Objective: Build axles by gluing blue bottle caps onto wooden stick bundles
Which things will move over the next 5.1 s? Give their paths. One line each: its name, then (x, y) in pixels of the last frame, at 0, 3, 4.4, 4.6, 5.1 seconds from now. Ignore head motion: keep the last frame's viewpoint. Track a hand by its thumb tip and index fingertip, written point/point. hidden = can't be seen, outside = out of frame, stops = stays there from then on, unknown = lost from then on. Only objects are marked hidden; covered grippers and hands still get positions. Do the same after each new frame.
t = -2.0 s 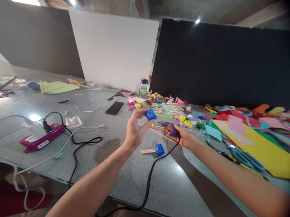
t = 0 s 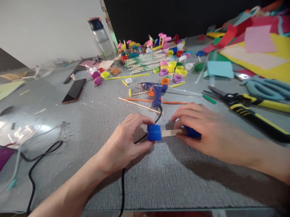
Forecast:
left hand: (150, 139)/(155, 128) (155, 137)/(160, 131) (155, 139)/(159, 133) (156, 138)/(158, 132) (158, 141)/(151, 116)

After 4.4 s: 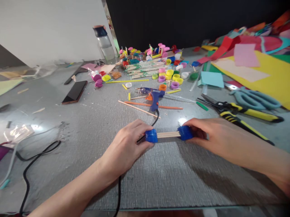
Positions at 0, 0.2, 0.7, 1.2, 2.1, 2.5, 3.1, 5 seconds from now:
blue bottle cap wheel: (151, 136) (151, 136) (152, 136) (150, 131) (149, 132) (148, 129) (110, 115) (110, 117)
wooden stick bundle with blue cap: (176, 134) (176, 134) (177, 134) (176, 135) (173, 135) (173, 130) (131, 111) (129, 114)
left hand: (152, 141)/(156, 136) (152, 140)/(155, 134) (155, 143)/(149, 120) (113, 105)/(113, 104) (144, 150)/(145, 126) (148, 145)/(149, 133) (113, 119)/(114, 111) unknown
right hand: (185, 135)/(183, 131) (184, 137)/(183, 131) (193, 131)/(186, 116) (219, 91)/(212, 100) (188, 146)/(179, 124) (183, 140)/(180, 129) (134, 117)/(135, 110) unknown

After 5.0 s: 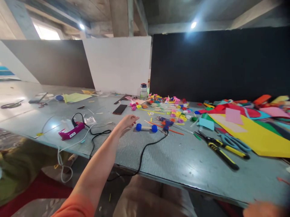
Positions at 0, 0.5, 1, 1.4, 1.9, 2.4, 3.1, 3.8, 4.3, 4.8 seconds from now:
blue hot glue gun: (166, 124) (166, 124) (166, 124) (164, 121) (181, 114) (198, 119) (194, 121) (192, 123) (190, 124) (172, 113)
blue bottle cap wheel: (139, 127) (139, 127) (139, 127) (139, 127) (142, 128) (152, 132) (154, 131) stops
wooden stick bundle with blue cap: (150, 128) (150, 128) (150, 128) (150, 128) (154, 129) (164, 133) (166, 132) (166, 132) (166, 132) (161, 132)

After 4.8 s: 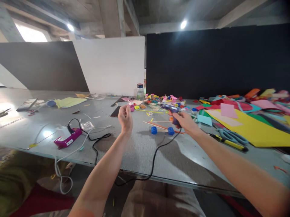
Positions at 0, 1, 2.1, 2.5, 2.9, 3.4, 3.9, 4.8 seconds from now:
blue hot glue gun: (174, 113) hidden (142, 115) stops
long wooden stick: (155, 125) hidden (165, 119) (166, 118) (165, 118) hidden hidden (168, 110)
long wooden stick: (160, 122) (160, 122) (160, 122) (160, 122) (160, 122) (160, 122) (162, 119) (168, 110)
left hand: (128, 106)/(131, 108) (114, 107)/(117, 107) (162, 123)/(162, 120) (163, 120)/(163, 119) (163, 120)/(162, 119) (144, 81)/(149, 88) (170, 105)/(168, 105) (177, 113)/(171, 117)

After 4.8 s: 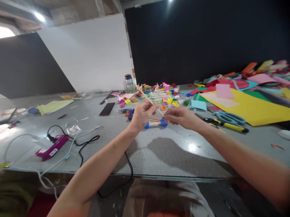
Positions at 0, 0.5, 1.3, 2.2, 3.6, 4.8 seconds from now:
long wooden stick: (152, 103) (137, 104) (136, 103) (132, 94) (150, 106) (162, 115)
long wooden stick: (151, 104) (137, 104) (135, 104) (131, 94) (174, 113) (161, 112)
left hand: (164, 105)/(160, 110) (144, 104)/(144, 114) (143, 108)/(143, 111) (144, 110)/(143, 114) (158, 122)/(159, 127) (166, 131)/(164, 134)
right hand: (162, 116)/(166, 121) (175, 101)/(178, 102) (175, 111)/(175, 108) (153, 115)/(155, 113) (170, 109)/(172, 110) (157, 116)/(165, 121)

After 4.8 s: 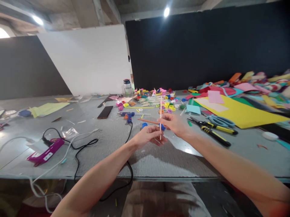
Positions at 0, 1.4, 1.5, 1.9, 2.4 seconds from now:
long wooden stick: (161, 118) (138, 101) (139, 102) (129, 99) (118, 96)
long wooden stick: (161, 115) (168, 123) (168, 122) (169, 122) (160, 116)
left hand: (166, 132)/(163, 135) (146, 113)/(145, 118) (147, 115)/(146, 118) (139, 110)/(138, 114) (130, 106)/(130, 109)
right hand: (156, 119)/(164, 124) (145, 113)/(147, 116) (144, 115)/(147, 118) (147, 112)/(148, 112) (139, 108)/(141, 107)

